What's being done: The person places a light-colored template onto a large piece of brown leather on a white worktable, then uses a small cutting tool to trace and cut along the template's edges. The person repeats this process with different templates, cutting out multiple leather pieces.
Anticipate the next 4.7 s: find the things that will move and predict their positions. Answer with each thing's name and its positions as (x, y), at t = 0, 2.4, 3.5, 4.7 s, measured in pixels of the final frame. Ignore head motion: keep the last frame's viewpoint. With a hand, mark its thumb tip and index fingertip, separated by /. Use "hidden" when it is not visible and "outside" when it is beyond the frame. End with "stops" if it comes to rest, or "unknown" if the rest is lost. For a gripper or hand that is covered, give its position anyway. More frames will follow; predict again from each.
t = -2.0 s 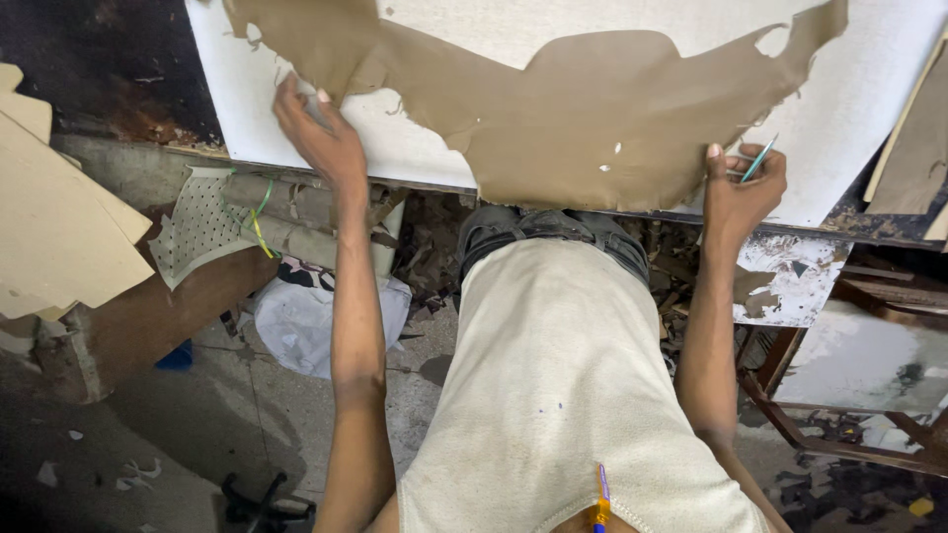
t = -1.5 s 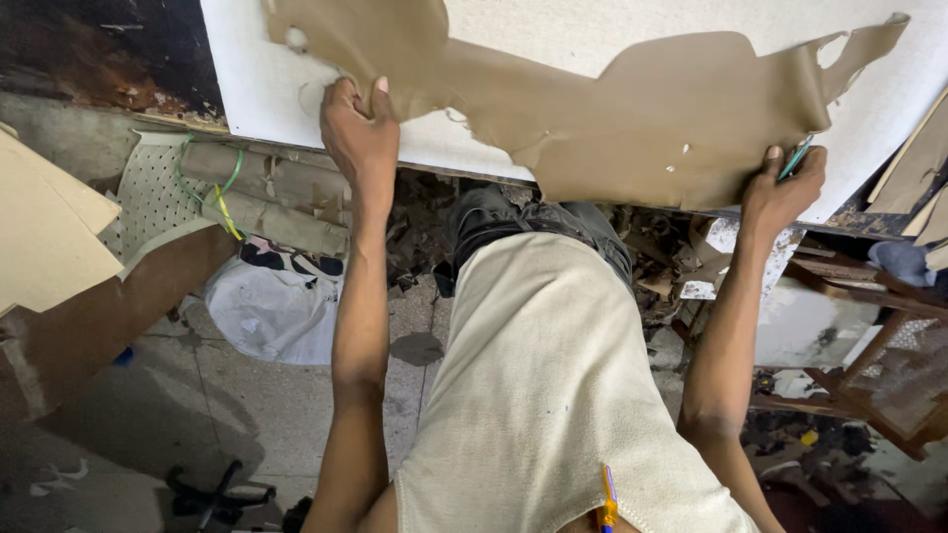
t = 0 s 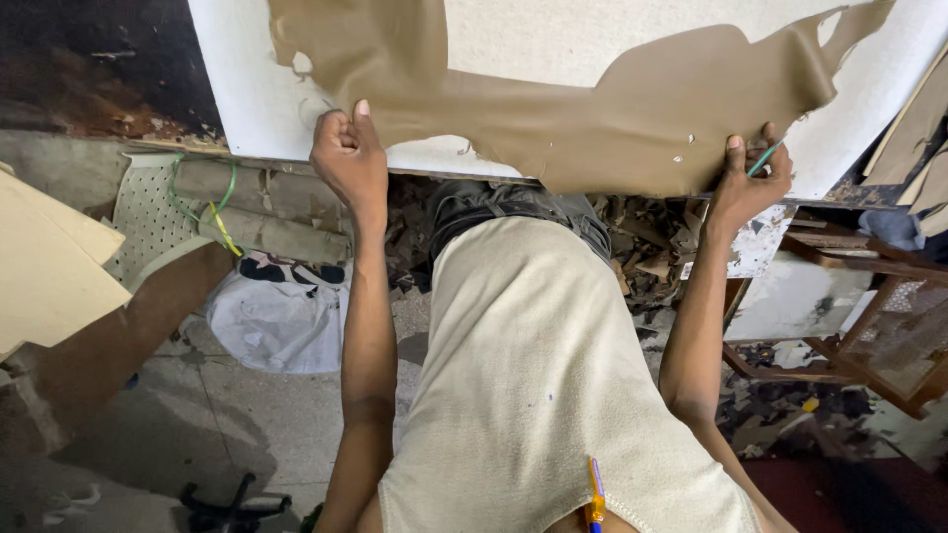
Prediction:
large brown leather hide: (518, 121) outside outside (424, 84)
small teal cutting tool: (763, 160) (758, 102) (747, 112) (780, 88)
left hand: (366, 107)/(360, 136) outside (345, 1)/outside (225, 9)/(225, 5)
right hand: (732, 138)/(762, 130) (722, 77)/(752, 66) (715, 107)/(751, 97) (736, 83)/(755, 73)

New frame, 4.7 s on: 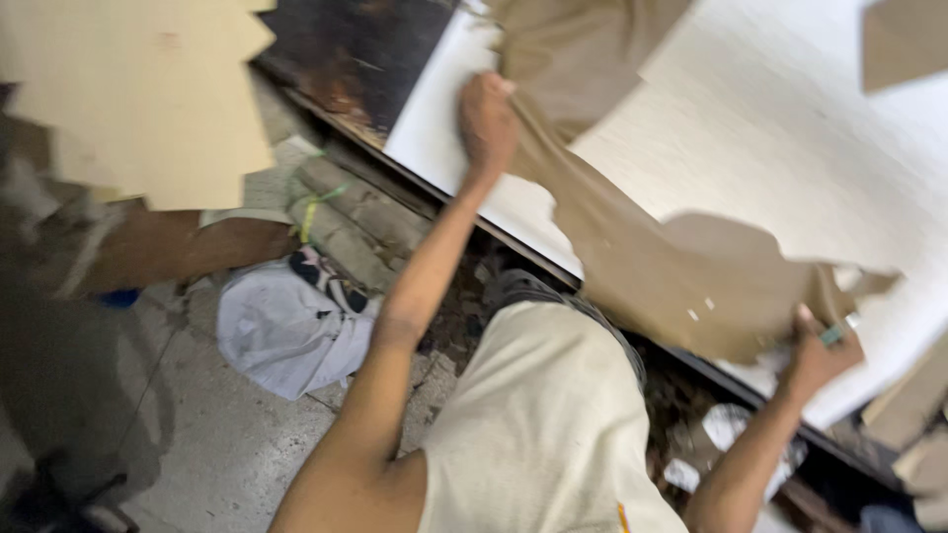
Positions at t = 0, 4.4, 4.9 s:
large brown leather hide: (585, 200) (579, 195) (545, 156)
curved yellow template: hidden (667, 242) (648, 224)
small teal cutting tool: (832, 335) (677, 272) (592, 180)
right hand: (800, 315)/(815, 316) (663, 260)/(642, 270) (571, 189)/(580, 155)

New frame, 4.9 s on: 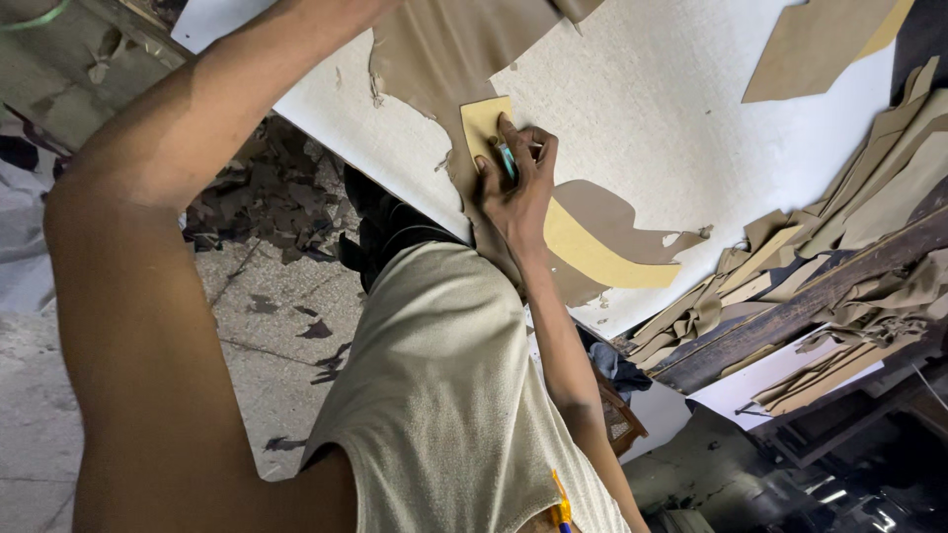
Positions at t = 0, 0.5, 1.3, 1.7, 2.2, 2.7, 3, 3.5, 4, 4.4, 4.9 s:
large brown leather hide: (452, 111) (448, 70) (452, 58) (469, 63) (514, 241) stops
curved yellow template: (563, 237) (568, 247) (574, 209) (582, 226) (560, 257) (582, 262) (575, 258) (581, 260) (571, 255) stops
small teal cutting tool: (507, 158) (501, 112) (502, 76) (522, 94) (656, 326) (680, 332) (672, 329) (666, 319) (661, 324) (661, 325) (675, 320)
right hand: (476, 162)/(499, 119) (503, 124)/(492, 85) (514, 69)/(529, 29) (540, 107)/(545, 64) (649, 314)/(664, 309) (660, 324)/(683, 321) (651, 322)/(667, 323) (648, 317)/(671, 310) (649, 317)/(667, 308) (654, 327)/(676, 311) (668, 308)/(665, 315)

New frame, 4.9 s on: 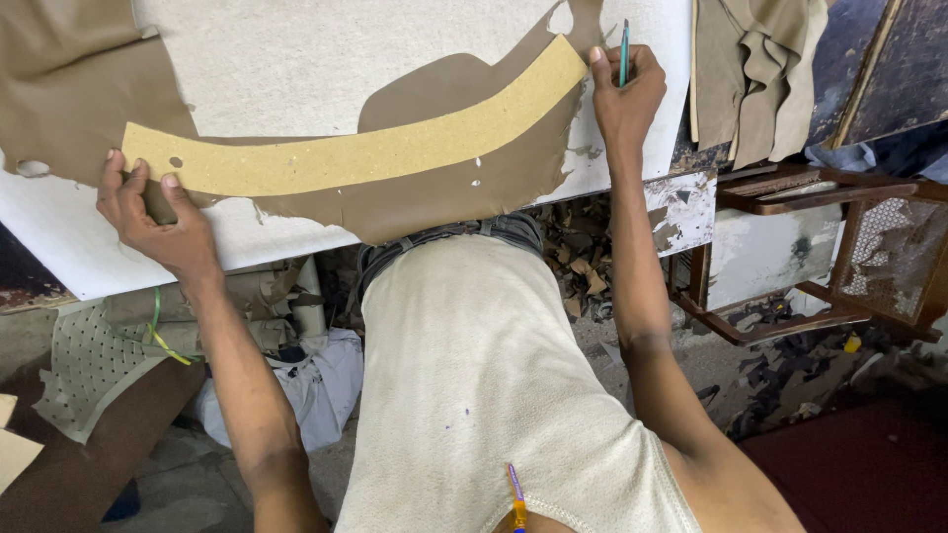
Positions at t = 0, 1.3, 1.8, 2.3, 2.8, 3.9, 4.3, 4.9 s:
curved yellow template: (370, 155) (353, 162) (374, 152) (368, 151) (362, 155) (388, 156) (415, 152) (416, 140)
small teal cutting tool: (624, 55) (590, 90) (595, 78) (597, 71) (563, 69) (564, 73) (605, 90) (603, 86)
left hand: (163, 178)/(148, 167) (166, 184)/(145, 173) (174, 187)/(160, 164) (189, 187)/(180, 167) (140, 199)/(129, 191) (150, 198)/(128, 183) (245, 189)/(190, 163) (263, 178)/(182, 152)
right hand: (597, 55)/(606, 65) (559, 91)/(564, 66) (556, 95)/(582, 61) (567, 93)/(589, 64) (546, 114)/(579, 65) (555, 117)/(585, 73) (572, 110)/(601, 76) (571, 100)/(588, 59)

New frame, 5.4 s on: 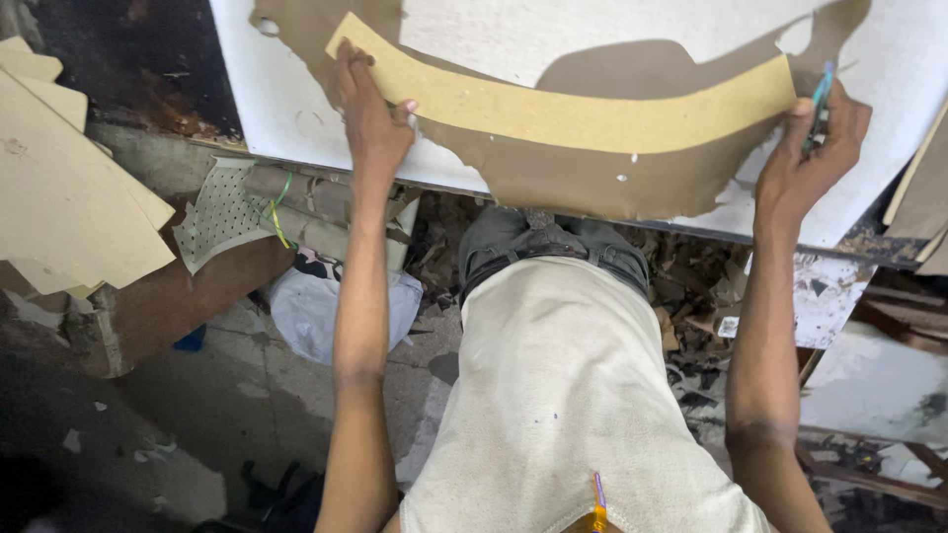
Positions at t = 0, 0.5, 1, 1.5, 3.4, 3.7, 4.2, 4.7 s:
curved yellow template: (570, 121) (477, 104) (436, 80) (452, 74) (618, 117) (660, 118) (619, 121) (584, 141)
small teal cutting tool: (819, 98) (325, 34) outside (337, 8) hidden outside outside outside
left hand: (413, 102)/(360, 50) (442, 113)/(349, 42) (428, 99)/(337, 34) (424, 98)/(343, 38) (753, 171)/(758, 126) (847, 213)/(945, 118) (804, 200)/(886, 109) (592, 164)/(586, 115)
right hand: (787, 106)/(794, 86) (359, 37)/(319, 13) (364, 6)/outside (348, 22)/outside unknown

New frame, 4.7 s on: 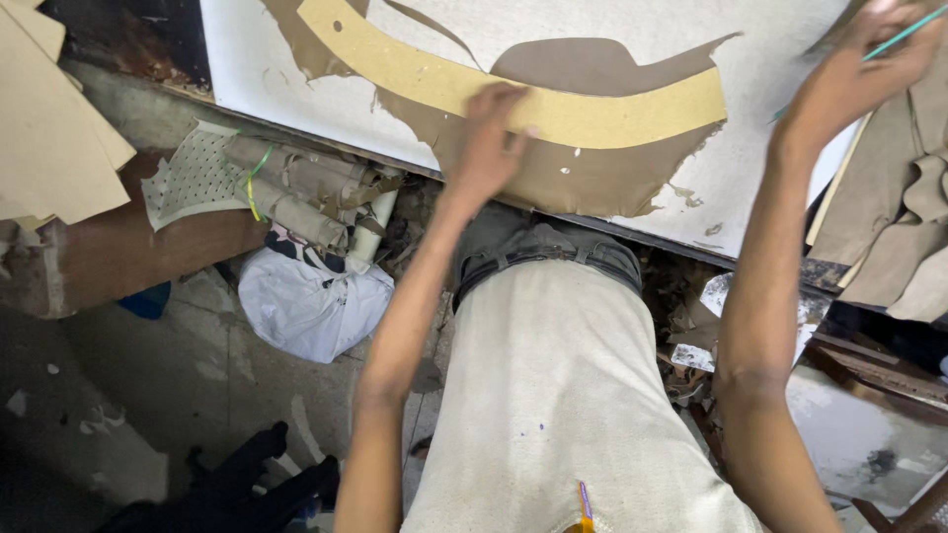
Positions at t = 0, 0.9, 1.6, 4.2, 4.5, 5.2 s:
large brown leather hide: (422, 121) (422, 121) (422, 121) (422, 121) (396, 141) (396, 123)
curved yellow template: (526, 114) (526, 80) hidden outside hidden hidden
small teal cutting tool: (901, 36) (306, 19) hidden (765, 256) (837, 263) outside
left hand: (532, 135)/(527, 92) (407, 36)/(393, 9) unknown
right hand: (860, 11)/(849, 42) (326, 42)/(309, 9) (346, 79)/(342, 38) (756, 221)/(752, 226) (834, 279)/(821, 277) outside

